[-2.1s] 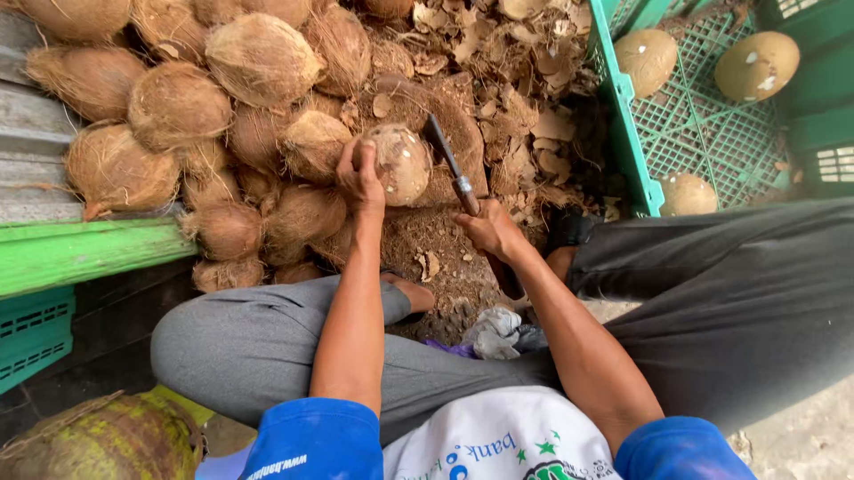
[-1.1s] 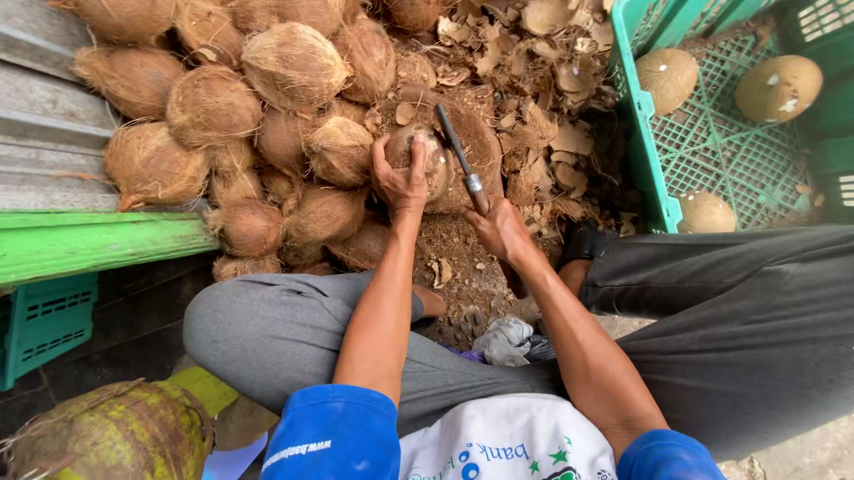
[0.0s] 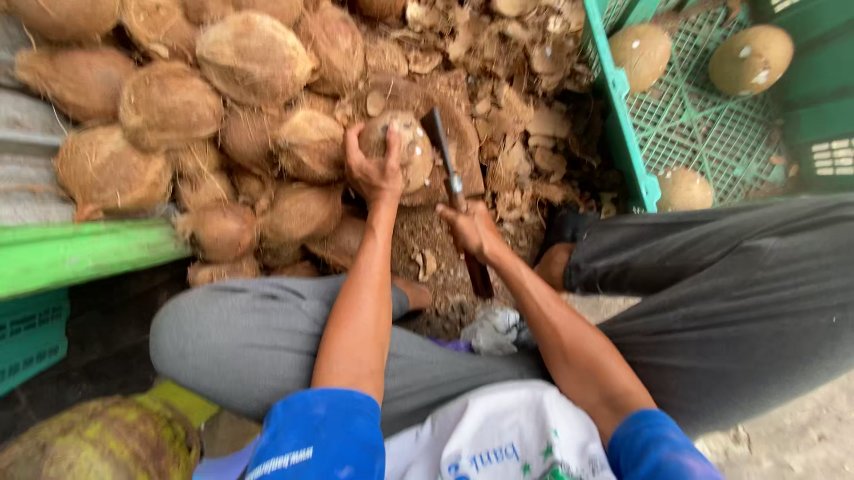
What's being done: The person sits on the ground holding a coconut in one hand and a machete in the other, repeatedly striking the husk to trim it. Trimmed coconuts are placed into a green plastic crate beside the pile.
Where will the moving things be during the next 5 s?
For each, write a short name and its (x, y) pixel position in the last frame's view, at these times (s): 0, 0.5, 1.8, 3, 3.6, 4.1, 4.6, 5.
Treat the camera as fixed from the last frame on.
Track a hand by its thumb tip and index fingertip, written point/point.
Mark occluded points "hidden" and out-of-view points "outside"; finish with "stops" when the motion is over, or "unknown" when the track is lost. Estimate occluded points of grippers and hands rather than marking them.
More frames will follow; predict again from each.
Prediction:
machete with wooden handle: (456, 191) (459, 184) (480, 148) (474, 159) (469, 184) (466, 182) (469, 177) (454, 190)
round coconut with white nicks: (396, 152) (399, 147) (411, 138) (399, 148) (400, 147) (400, 149) (400, 148) (393, 142)
left hand: (395, 123)/(367, 119) (399, 124)/(372, 121) (414, 124)/(382, 110) (397, 127)/(370, 111) (395, 126)/(380, 119) (400, 127)/(374, 114) (401, 128)/(376, 117) (386, 125)/(358, 145)
right hand: (441, 209)/(448, 219) (441, 206)/(455, 218) (468, 179)/(474, 190) (457, 187)/(465, 199) (455, 201)/(460, 211) (453, 201)/(464, 211) (456, 203)/(462, 212) (441, 210)/(454, 220)

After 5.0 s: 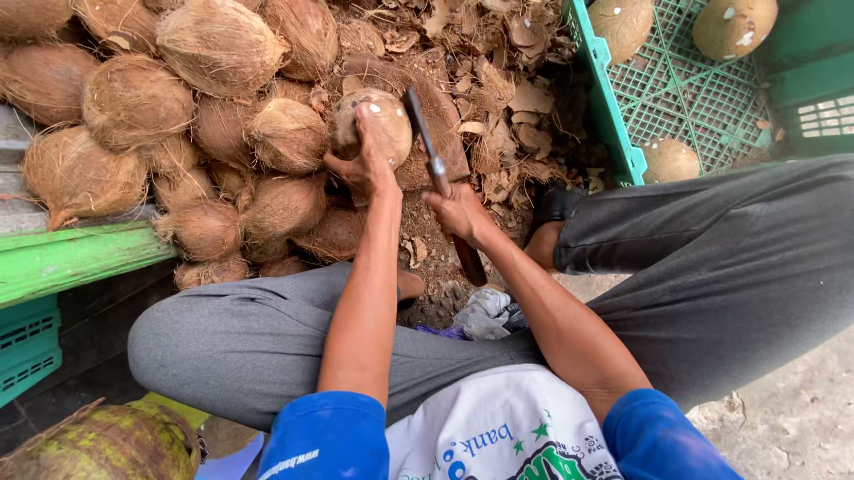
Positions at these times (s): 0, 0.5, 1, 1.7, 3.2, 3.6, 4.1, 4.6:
machete with wooden handle: (439, 175) (502, 107) (469, 123) (446, 148) (441, 157) (445, 168) (437, 169) (461, 121)
left hand: (365, 112)/(338, 134) (375, 99)/(339, 91) (368, 94)/(365, 99) (377, 90)/(368, 101) (353, 98)/(358, 109) (352, 101)/(352, 108) (355, 106)/(341, 112) (380, 108)/(356, 96)
right hand: (427, 196)/(441, 206) (477, 134)/(492, 151) (445, 155)/(460, 173) (436, 169)/(441, 178) (427, 180)/(444, 196) (435, 185)/(446, 193) (425, 193)/(437, 205) (437, 153)/(452, 172)

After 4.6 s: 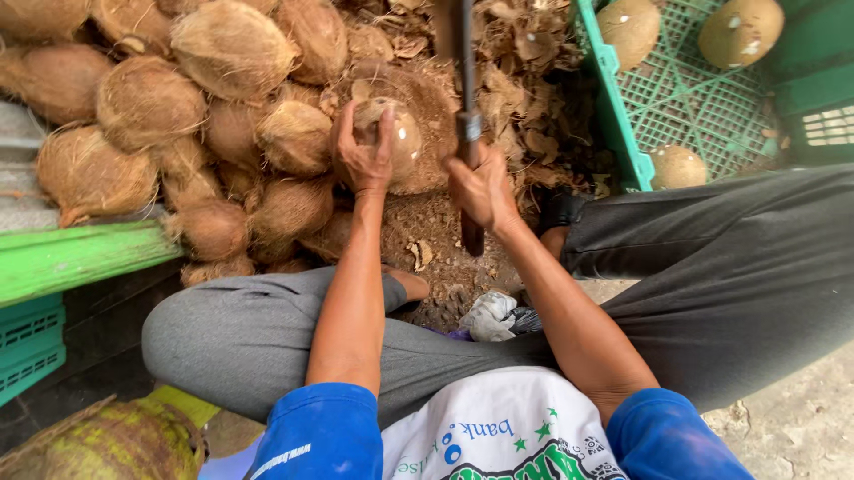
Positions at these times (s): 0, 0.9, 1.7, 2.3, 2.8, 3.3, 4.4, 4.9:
machete with wooden handle: (468, 127) (441, 178) (458, 156) (466, 111) (448, 156) (463, 125) (454, 152) (454, 152)
left hand: (388, 113)/(365, 100) (374, 110)/(358, 101) (389, 97)/(346, 97) (401, 132)/(360, 102) (392, 117)/(348, 112) (390, 113)/(352, 97) (379, 100)/(355, 100) (378, 99)/(354, 100)
right hand: (444, 158)/(459, 177) (428, 201)/(435, 208) (476, 176)/(465, 180) (459, 146)/(470, 145) (445, 174)/(454, 178) (468, 158)/(478, 145) unknown

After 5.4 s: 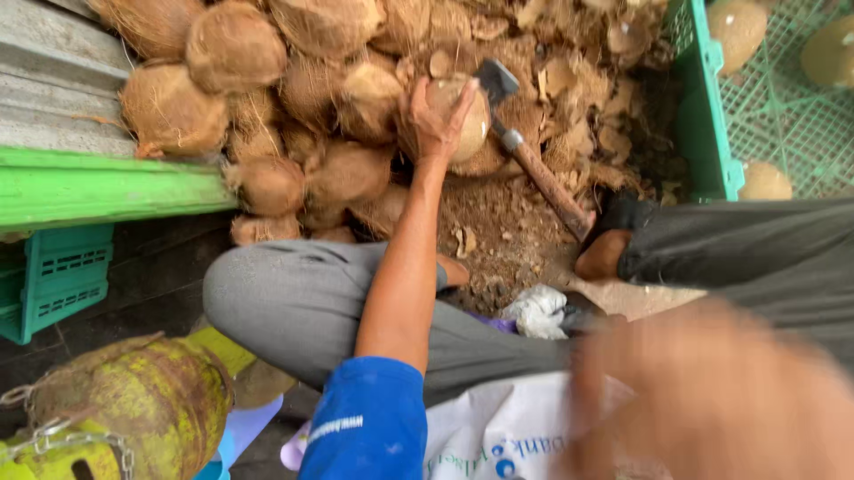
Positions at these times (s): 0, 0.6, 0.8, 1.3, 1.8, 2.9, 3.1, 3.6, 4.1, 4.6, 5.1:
machete with wooden handle: (516, 145) (512, 140) (540, 127) (513, 147) (517, 144) (526, 144) (526, 142) (522, 158) (543, 154) (527, 158) (522, 166)
round coconut with white nicks: (451, 117) (440, 117) (444, 118) (440, 126) (445, 126) (445, 130) (447, 128) (448, 131) (466, 143) (451, 135) (462, 137)
left hand: (472, 81)/(427, 71) (465, 108)/(426, 78) (461, 87)/(434, 75) (435, 86)/(423, 86) (440, 93)/(426, 90) (438, 96)/(429, 91) (440, 94)/(430, 93) (445, 96)/(430, 92) (474, 112)/(452, 104) (451, 94)/(422, 100) (463, 104)/(423, 106)
right hand: (630, 369)/(621, 310) (512, 161)/(517, 130) (521, 145)/(532, 124) (499, 159)/(509, 160) (500, 154)/(507, 158) (509, 163)/(521, 172) (508, 159)/(524, 170) (505, 169)/(509, 158) (520, 171)/(531, 185) (512, 175)/(523, 183) (512, 183)/(514, 180)

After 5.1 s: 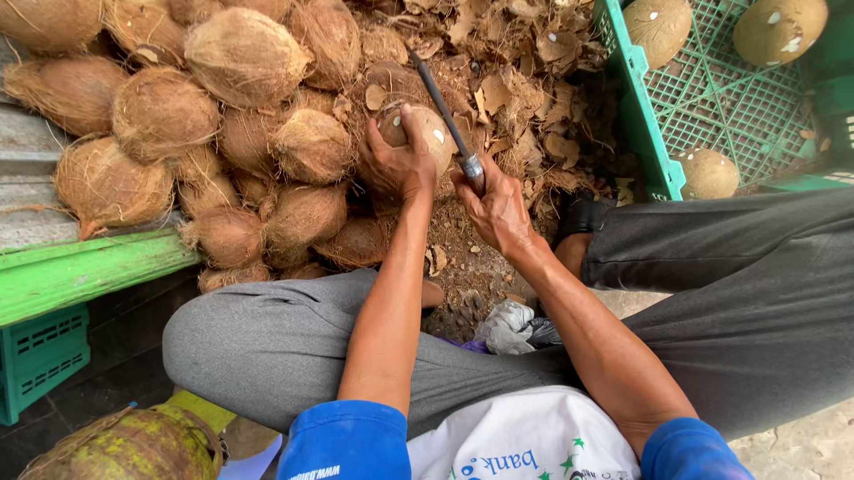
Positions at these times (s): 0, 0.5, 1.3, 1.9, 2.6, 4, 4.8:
machete with wooden handle: (471, 167) (479, 161) (478, 164) (487, 210) (468, 165) (561, 99) (489, 113)
round coconut with white nicks: (415, 144) (415, 144) (406, 146) (519, 94) (668, 115) (682, 91) (682, 91)
hairy brown coconut: (166, 113) (166, 113) (166, 113) (166, 113) (166, 113) (195, 100) (384, 113)
left hand: (409, 112)/(372, 118) (409, 114)/(376, 118) (418, 129)/(377, 98) (541, 133)/(493, 56) (680, 156)/(701, 105) (229, 137)/(169, 53) (417, 145)/(364, 76)
right hand: (465, 184)/(468, 181) (472, 177)/(476, 187) (464, 182)/(482, 193) (458, 168)/(468, 182) (446, 174)/(461, 185) (526, 121)/(541, 128) (474, 148)/(492, 137)

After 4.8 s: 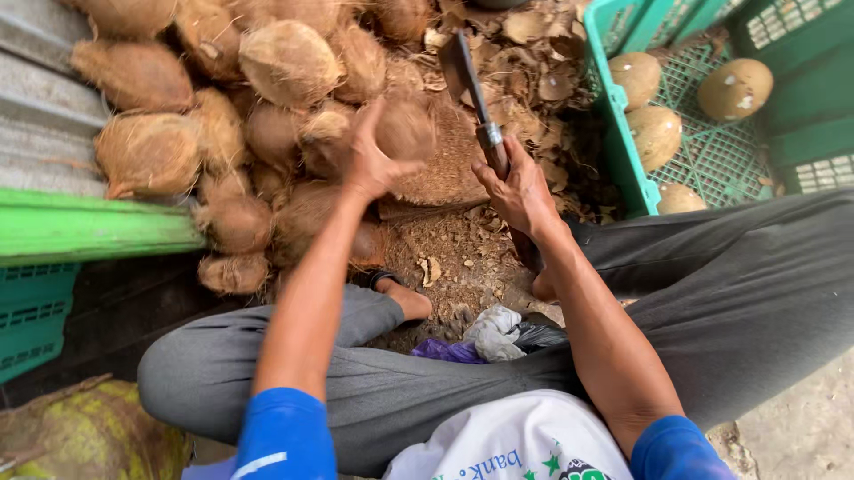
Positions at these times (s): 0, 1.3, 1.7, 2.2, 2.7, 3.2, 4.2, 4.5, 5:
machete with wooden handle: (491, 139) (500, 163) (469, 193) (469, 198) (490, 181) (488, 151) (465, 191) (512, 139) (498, 166)
hairy brown coconut: (402, 131) (418, 167) (403, 155) (411, 158) (406, 162) (407, 163) (409, 160) (414, 162) (421, 172)
left hand: (425, 165)/(385, 104) (400, 138)/(405, 152) (375, 133)/(391, 147) (413, 142)/(384, 128) (399, 144)/(361, 141) (414, 140)/(378, 138) (380, 130)/(380, 143) (394, 140)/(394, 148) (407, 153)/(396, 144)
right hand: (476, 166)/(492, 160) (473, 191)/(479, 200) (463, 216)/(467, 222) (459, 219)/(469, 227) (493, 202)/(498, 207) (476, 180)/(493, 187) (456, 194)/(463, 206) (477, 170)/(479, 190) (470, 188)/(478, 205)

